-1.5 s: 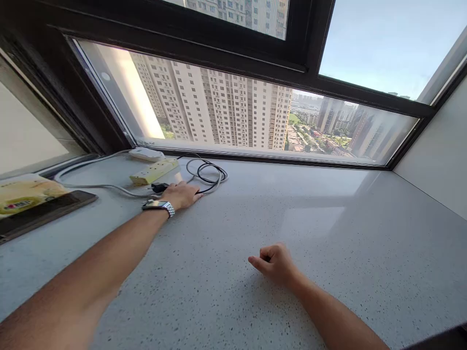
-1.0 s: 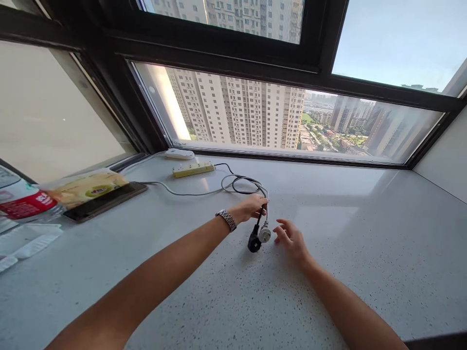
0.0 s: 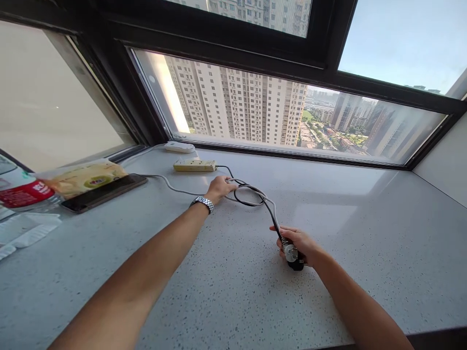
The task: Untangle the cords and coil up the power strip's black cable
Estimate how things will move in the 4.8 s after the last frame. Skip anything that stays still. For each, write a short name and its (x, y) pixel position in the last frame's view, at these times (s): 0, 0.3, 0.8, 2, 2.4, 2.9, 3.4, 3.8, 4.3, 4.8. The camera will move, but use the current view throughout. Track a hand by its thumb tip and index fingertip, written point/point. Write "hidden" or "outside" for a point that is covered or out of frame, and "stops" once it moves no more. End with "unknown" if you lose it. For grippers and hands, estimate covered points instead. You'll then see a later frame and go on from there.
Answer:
yellow power strip with black cable: (194, 166) (196, 167) (194, 169) (189, 173) (189, 173) (191, 174) (192, 173) (192, 173) (194, 175) (195, 176)
left hand: (239, 186)/(235, 182) (241, 189)/(233, 185) (241, 182)/(240, 186) (237, 211)/(245, 204) (215, 191)/(234, 199) (257, 229)/(245, 244) (232, 199)/(235, 215) (267, 249)/(267, 216) (264, 238)/(265, 215) (252, 211)/(250, 204)
right hand: (278, 230)/(269, 229) (275, 233)/(267, 232) (278, 238)/(270, 239) (271, 199)/(269, 204) (264, 202)/(263, 207) (281, 196)/(276, 197) (281, 195)/(282, 192) (269, 198)/(270, 202) (268, 196)/(273, 206) (256, 208)/(258, 216)

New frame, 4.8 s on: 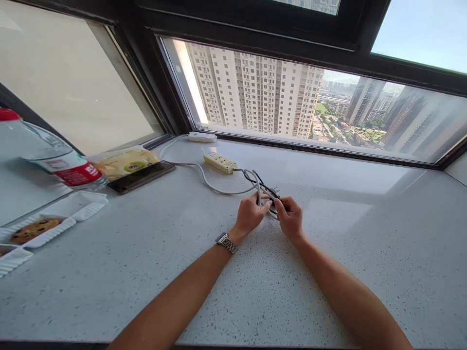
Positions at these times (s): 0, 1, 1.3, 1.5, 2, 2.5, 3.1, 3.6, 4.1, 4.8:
left hand: (271, 202)/(269, 194) (291, 236)/(277, 236) (290, 232)/(278, 231) (288, 229)/(276, 230) (277, 217)/(261, 220) (267, 212)/(267, 201) (271, 210)/(266, 206) (280, 226)/(285, 212) (280, 224)/(275, 224) (285, 223)/(289, 220)
right hand: (277, 199)/(277, 207) (317, 172)/(292, 181) (327, 176)/(323, 174) (358, 186)/(360, 187) (360, 203)/(358, 208) (335, 211)/(337, 226) (375, 208)/(359, 220) (404, 209)/(385, 221) (396, 201)/(376, 211) (386, 198)/(383, 208)

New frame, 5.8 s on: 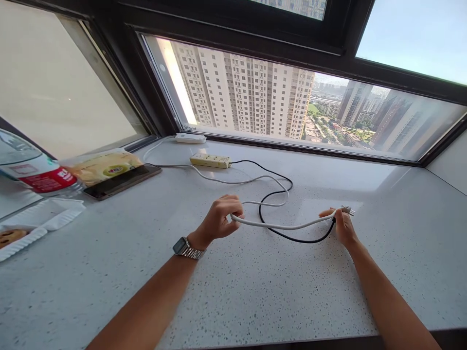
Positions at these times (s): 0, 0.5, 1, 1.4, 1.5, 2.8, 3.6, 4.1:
left hand: (246, 214)/(232, 222) (246, 236)/(234, 244) (266, 229)/(262, 229) (254, 212)/(248, 212) (250, 210)/(244, 207) (228, 206)/(220, 214) (268, 228)/(263, 234) (278, 220)/(271, 229)
right hand: (338, 208)/(321, 220) (336, 203)/(329, 206) (332, 210)/(329, 199) (340, 211)/(335, 215) (335, 216)/(331, 221) (358, 198)/(354, 200) (326, 215)/(323, 217) (309, 229)/(302, 231)

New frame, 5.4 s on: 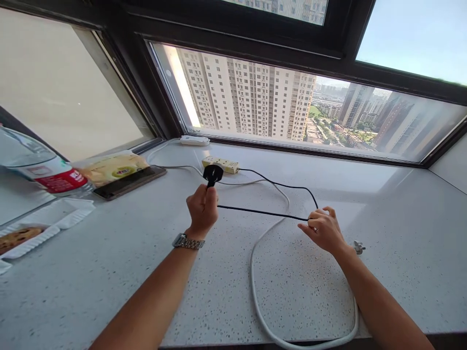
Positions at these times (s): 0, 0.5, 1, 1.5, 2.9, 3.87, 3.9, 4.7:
yellow power strip with black cable: (222, 165) (255, 176) (254, 175) (264, 179) (314, 203) stops
left hand: (214, 185)/(209, 203) (247, 196)/(237, 210) (300, 233)/(289, 239) (258, 203)/(240, 231) (245, 200)/(238, 227) (236, 187)/(242, 190) (238, 188)/(243, 191) (256, 201)/(254, 199)
right hand: (298, 224)/(313, 236) (322, 215)/(330, 228) (304, 241)/(304, 237) (302, 247)/(301, 224) (329, 199)/(322, 204) (331, 202)/(323, 208) (332, 201)/(323, 208) (324, 206)/(318, 214)

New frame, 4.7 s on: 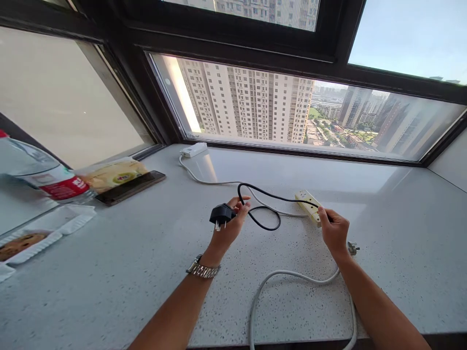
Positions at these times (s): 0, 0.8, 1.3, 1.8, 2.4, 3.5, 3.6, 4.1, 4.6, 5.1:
yellow power strip with black cable: (309, 207) (309, 204) (299, 208) (293, 213) (296, 206) (340, 195) (367, 193) (394, 200) (387, 195) (387, 195)
left hand: (252, 204)/(251, 202) (229, 194)/(228, 188) (222, 197)/(224, 194) (272, 216)/(270, 198) (294, 244)/(299, 212) (278, 227)/(282, 217) (279, 226)/(282, 217) (280, 226)/(285, 220) (299, 255)/(299, 241) (298, 261)/(298, 250)
right hand: (320, 208)/(315, 215) (310, 213)/(309, 219) (286, 239)/(292, 247) (283, 258)/(287, 260) (281, 245)/(289, 235) (360, 168)/(361, 168) (378, 170)/(376, 171) (388, 216)/(386, 221) (376, 215)/(374, 213) (350, 271)/(342, 247)

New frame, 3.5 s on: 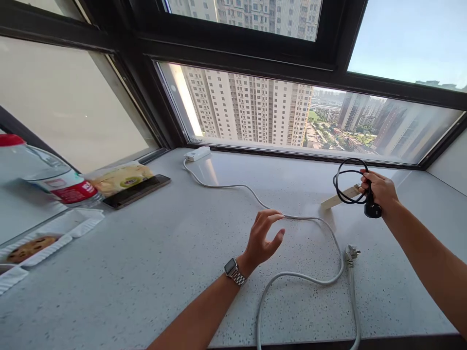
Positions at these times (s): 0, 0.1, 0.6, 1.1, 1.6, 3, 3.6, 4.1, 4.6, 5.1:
yellow power strip with black cable: (341, 197) (367, 195) (394, 202) (387, 197) stops
left hand: (281, 229)/(285, 219) (282, 228)/(285, 219) (283, 228)/(288, 222) (302, 257)/(302, 243) (300, 263)/(300, 252) unknown
right hand: (360, 171)/(361, 172) (378, 173)/(376, 174) (388, 218)/(386, 223) (376, 217)/(375, 215) (352, 272)/(343, 248) (300, 232)/(305, 238) (294, 220)/(292, 223) (274, 243)/(274, 250) (297, 226)/(317, 235) (310, 206)/(317, 224)

